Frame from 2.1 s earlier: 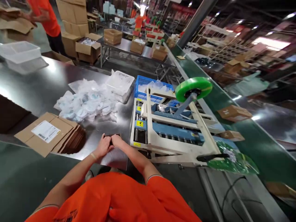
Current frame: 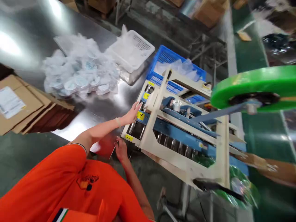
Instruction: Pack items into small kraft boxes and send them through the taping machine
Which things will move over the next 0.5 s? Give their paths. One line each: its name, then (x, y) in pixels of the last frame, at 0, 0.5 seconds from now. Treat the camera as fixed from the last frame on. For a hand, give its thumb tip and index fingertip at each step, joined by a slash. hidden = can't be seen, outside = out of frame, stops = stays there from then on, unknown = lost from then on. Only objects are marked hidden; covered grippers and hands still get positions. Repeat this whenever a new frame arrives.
left hand: (138, 116)/(141, 102) (6, 121)/(5, 121)
right hand: (116, 143)/(114, 138) (36, 101)/(40, 98)

